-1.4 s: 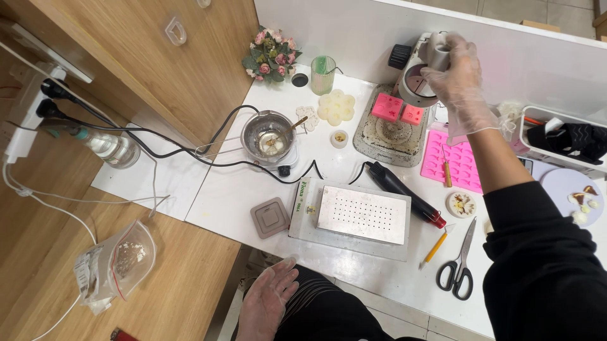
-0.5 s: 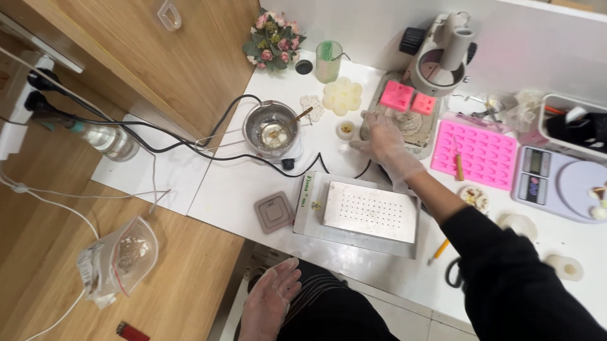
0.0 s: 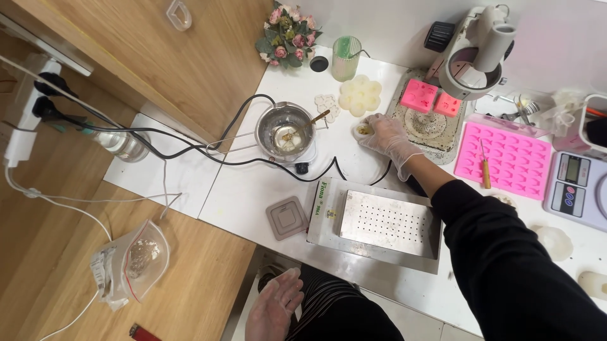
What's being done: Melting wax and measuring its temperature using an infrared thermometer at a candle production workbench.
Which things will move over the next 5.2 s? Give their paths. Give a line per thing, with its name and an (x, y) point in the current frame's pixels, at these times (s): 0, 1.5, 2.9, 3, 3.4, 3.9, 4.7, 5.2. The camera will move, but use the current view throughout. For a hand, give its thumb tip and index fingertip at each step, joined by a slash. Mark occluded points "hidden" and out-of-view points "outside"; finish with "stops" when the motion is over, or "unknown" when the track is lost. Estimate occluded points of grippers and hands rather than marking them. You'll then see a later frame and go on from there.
small round mold with yellow petals: (363, 131) (433, 129) stops
white cylindrical silicone mold: (595, 285) (595, 285) (595, 285) (595, 285) (595, 285) (595, 285) outside (522, 175)
left hand: (268, 282)/(288, 274) (279, 281)/(297, 275) (281, 281)/(299, 274) (281, 283)/(300, 276) (269, 302)/(290, 290) (232, 312)/(253, 294) (262, 307)/(277, 295) (258, 313)/(275, 300)
right hand: (358, 139)/(366, 123) (423, 135)/(437, 123) (478, 184)/(494, 166) (487, 200)/(500, 185) (461, 257)/(466, 244) (585, 332)/outside (596, 295)/outside (500, 182)/(527, 154)

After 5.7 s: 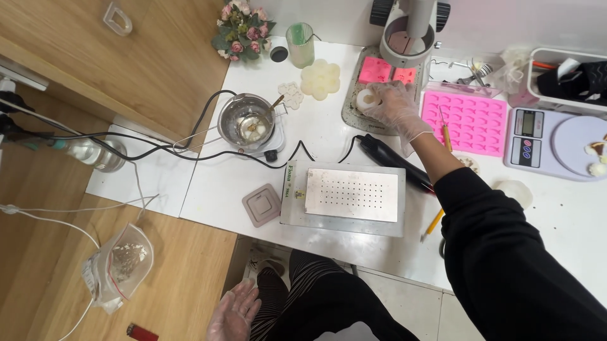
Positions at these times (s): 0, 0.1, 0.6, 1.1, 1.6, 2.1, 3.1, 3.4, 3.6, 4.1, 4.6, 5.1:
left hand: (226, 293)/(243, 284) (227, 290)/(244, 283) (232, 287)/(249, 280) (234, 285)/(251, 278) (236, 284)/(254, 277) (236, 284)/(253, 278) (238, 284)/(255, 278) (239, 283)/(256, 275) (238, 283)/(256, 273) (211, 305)/(232, 288) (193, 325)/(211, 305) outside/(184, 320)
right hand: (363, 115)/(370, 87) (364, 117)/(370, 89) (378, 120)/(377, 87) (389, 107)/(393, 98) (370, 121)/(377, 85) (370, 119)/(380, 90) (386, 116)/(398, 87) (438, 121)/(446, 109) (453, 150)/(449, 159) (395, 200)/(400, 229) (366, 217)/(374, 222) (363, 222)/(368, 215)

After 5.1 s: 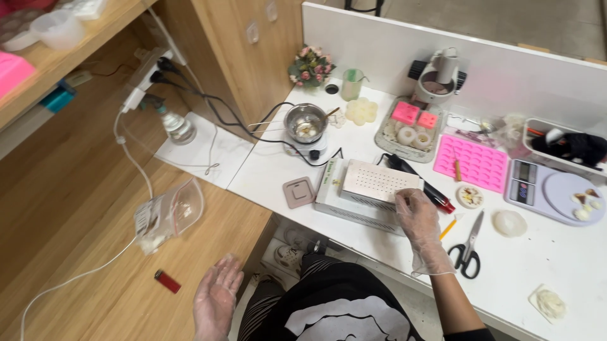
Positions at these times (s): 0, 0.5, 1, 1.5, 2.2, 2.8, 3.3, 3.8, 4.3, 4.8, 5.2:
left hand: (210, 269)/(224, 261) (185, 273)/(199, 263) (271, 190)/(268, 187) (284, 177)/(272, 164) stops
right hand: (398, 198)/(401, 197) (391, 194)/(393, 195) (347, 113)/(355, 110) (336, 117)/(332, 115) (341, 110)/(338, 110) (331, 117)/(328, 114) (330, 117)/(326, 117) (343, 109)/(341, 110) (330, 117)/(329, 114) (335, 117)/(334, 115) (337, 117)/(334, 114)

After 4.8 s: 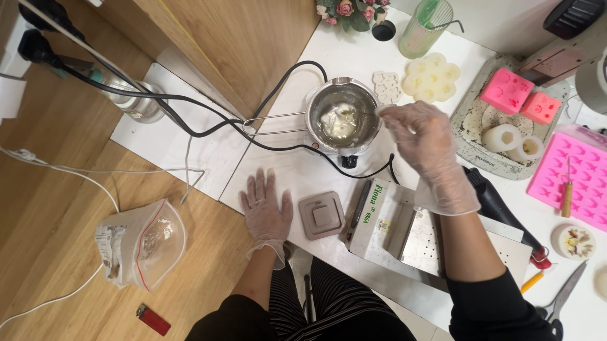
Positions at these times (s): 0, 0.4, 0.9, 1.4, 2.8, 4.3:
gold stirring spoon: (370, 113) (368, 116) (368, 109) (373, 115) (365, 106) (348, 111)
right hand: (384, 122)/(381, 115) (386, 120)/(382, 113) (389, 117)/(386, 107) (385, 126)/(381, 117) (378, 117)/(374, 108) (371, 112)/(364, 108)

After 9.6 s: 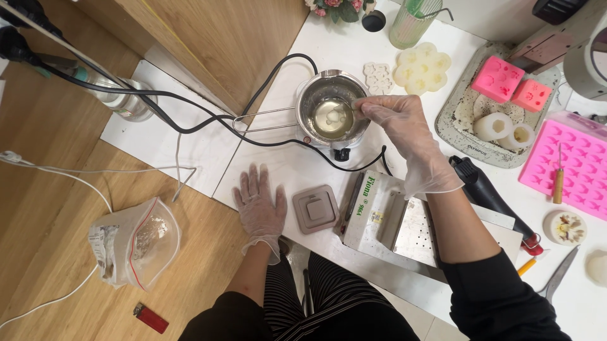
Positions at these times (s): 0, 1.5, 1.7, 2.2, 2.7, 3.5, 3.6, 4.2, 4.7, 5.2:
right hand: (362, 108)/(356, 105) (365, 110)/(358, 108) (364, 110)/(358, 107) (375, 102)/(370, 106) (365, 108)/(359, 105) (374, 101)/(368, 103) (374, 104)/(368, 107) (364, 111)/(358, 109) (371, 107)/(364, 110) (364, 110)/(359, 107)

